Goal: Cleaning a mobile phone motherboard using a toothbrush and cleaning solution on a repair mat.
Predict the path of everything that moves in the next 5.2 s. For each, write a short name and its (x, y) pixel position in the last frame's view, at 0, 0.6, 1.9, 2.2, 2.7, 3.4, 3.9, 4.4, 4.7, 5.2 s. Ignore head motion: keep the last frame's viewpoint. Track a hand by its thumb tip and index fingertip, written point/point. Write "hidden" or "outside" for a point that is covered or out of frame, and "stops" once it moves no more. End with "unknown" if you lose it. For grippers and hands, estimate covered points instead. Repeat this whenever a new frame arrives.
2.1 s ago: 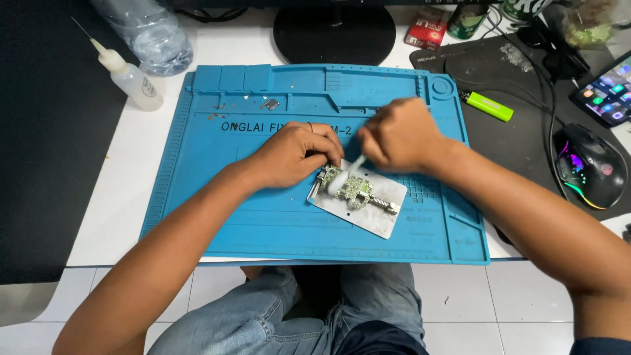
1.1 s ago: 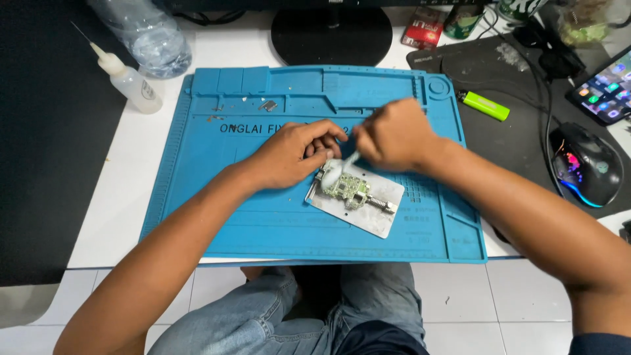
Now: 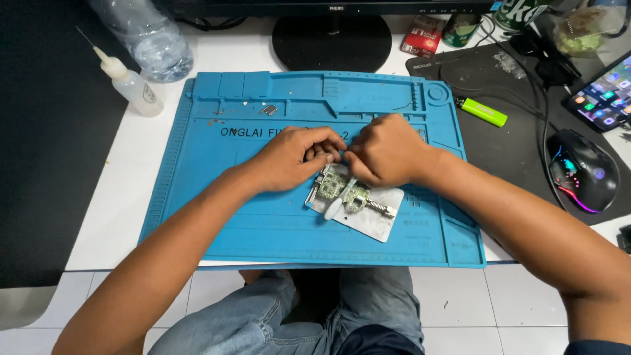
white and teal toothbrush: (349, 186) (352, 175) (354, 154) (353, 154) (353, 165) (355, 151) (349, 181) (356, 151) (351, 169) (354, 152)
right hand: (344, 156)/(377, 165) (350, 145)/(383, 158) (355, 123)/(385, 144) (354, 125)/(388, 143) (353, 140)/(385, 152) (358, 125)/(388, 141) (346, 152)/(377, 161) (358, 124)/(392, 138) (347, 141)/(381, 154) (358, 127)/(389, 141)

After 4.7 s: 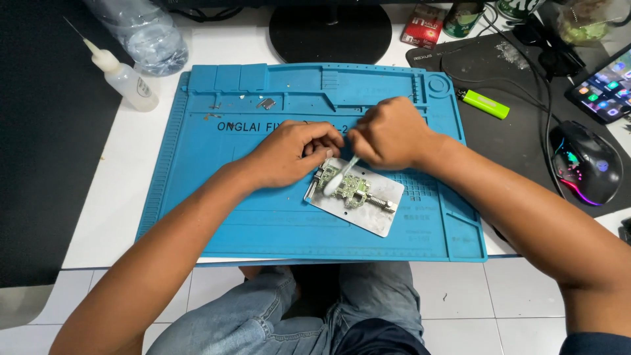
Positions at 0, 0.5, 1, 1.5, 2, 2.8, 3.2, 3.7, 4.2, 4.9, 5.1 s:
white and teal toothbrush: (351, 164) (354, 146) (350, 158) (345, 171) (348, 163) (350, 148) (345, 159) (340, 173) (350, 156) (353, 153) (343, 178)
right hand: (347, 134)/(381, 148) (357, 120)/(389, 135) (350, 129)/(382, 145) (342, 146)/(374, 156) (348, 134)/(380, 148) (350, 126)/(384, 136) (346, 131)/(379, 149) (341, 148)/(362, 156) (350, 147)/(379, 137) (354, 145)/(382, 138) (343, 171)/(369, 155)

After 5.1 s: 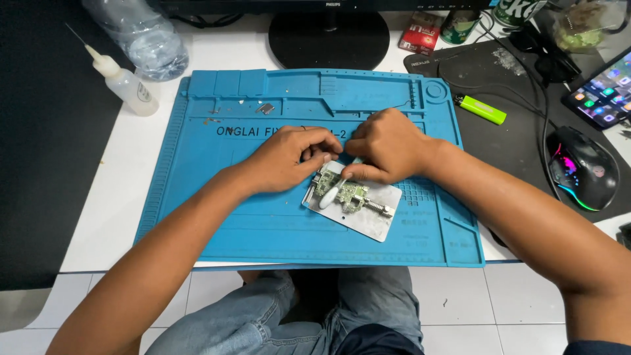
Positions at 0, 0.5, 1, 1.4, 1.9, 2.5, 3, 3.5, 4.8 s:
white and teal toothbrush: (341, 183) (346, 159) (340, 164) (334, 185) (345, 166) (336, 183) (346, 167) stops
right hand: (342, 176)/(368, 161) (345, 153)/(376, 145) (339, 156)/(371, 153) (332, 176)/(365, 169) (342, 159)/(374, 152) (336, 176)/(367, 164) (345, 159)/(373, 149) (349, 155)/(374, 148) (345, 169)/(377, 150)

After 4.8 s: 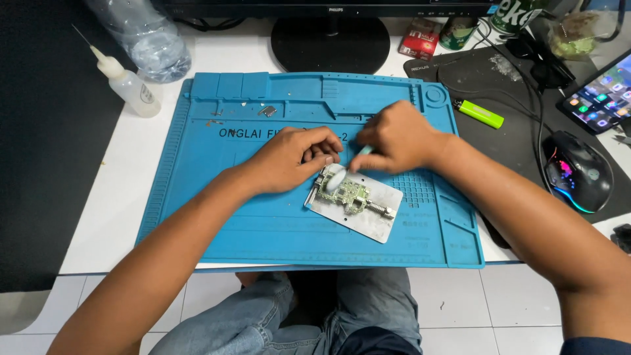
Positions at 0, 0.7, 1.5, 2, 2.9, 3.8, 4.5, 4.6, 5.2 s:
white and teal toothbrush: (351, 167) (349, 168) (354, 161) (355, 158) (342, 188) (342, 188) (340, 189) (348, 169) (343, 184)
right hand: (347, 172)/(378, 153) (345, 168)/(381, 156) (351, 162)/(382, 147) (353, 158)/(386, 144) (336, 190)/(363, 173) (339, 188)/(366, 169) (337, 190)/(366, 167) (346, 171)/(378, 157) (341, 187)/(357, 162)

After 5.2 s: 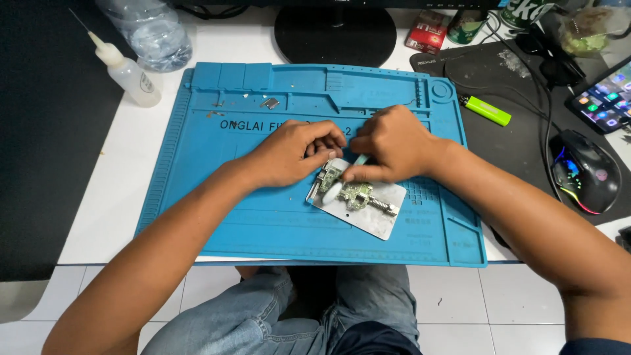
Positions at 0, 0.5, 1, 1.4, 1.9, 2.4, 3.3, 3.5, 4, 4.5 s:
white and teal toothbrush: (345, 177) (352, 170) (357, 181) (358, 149) (363, 171) (370, 182) (387, 100) (385, 106) (380, 111) (358, 142)
metal clamp holder with green phone motherboard: (356, 198) (356, 197) (360, 185) (360, 185) (361, 202) (360, 201) (347, 166) (347, 181) (346, 182) (328, 161)
left hand: (329, 152)/(342, 147) (329, 153)/(341, 148) (330, 148)/(341, 146) (331, 157)/(339, 153) (331, 198)/(350, 174) (330, 198)/(349, 173) (323, 192)/(317, 159) (318, 213)/(312, 179) (323, 227)/(357, 167) (317, 208)/(330, 143)
right hand: (344, 181)/(360, 156) (347, 172)/(373, 155) (354, 181)/(376, 159) (353, 141)/(378, 144) (357, 172)/(385, 153) (366, 189)/(380, 162) (390, 84)/(418, 119) (386, 88)/(415, 122) (382, 101)/(407, 123) (358, 128)/(389, 149)

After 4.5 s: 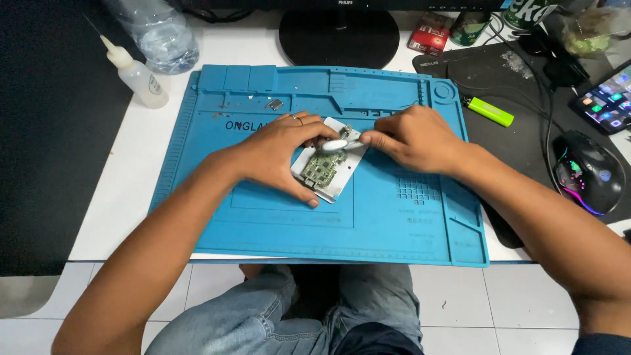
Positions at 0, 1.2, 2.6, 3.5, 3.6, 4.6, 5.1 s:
white and teal toothbrush: (360, 143) (361, 179) (371, 166) (383, 192) (380, 171) (376, 160) (373, 156)
left hand: (319, 207)/(333, 144) (323, 215)/(317, 152) stops
right hand: (360, 129)/(391, 150) (365, 171)/(396, 196) (376, 167)/(393, 193) (386, 191)/(390, 204) (386, 174)/(389, 189) (383, 163)/(387, 178) (379, 158)/(389, 176)

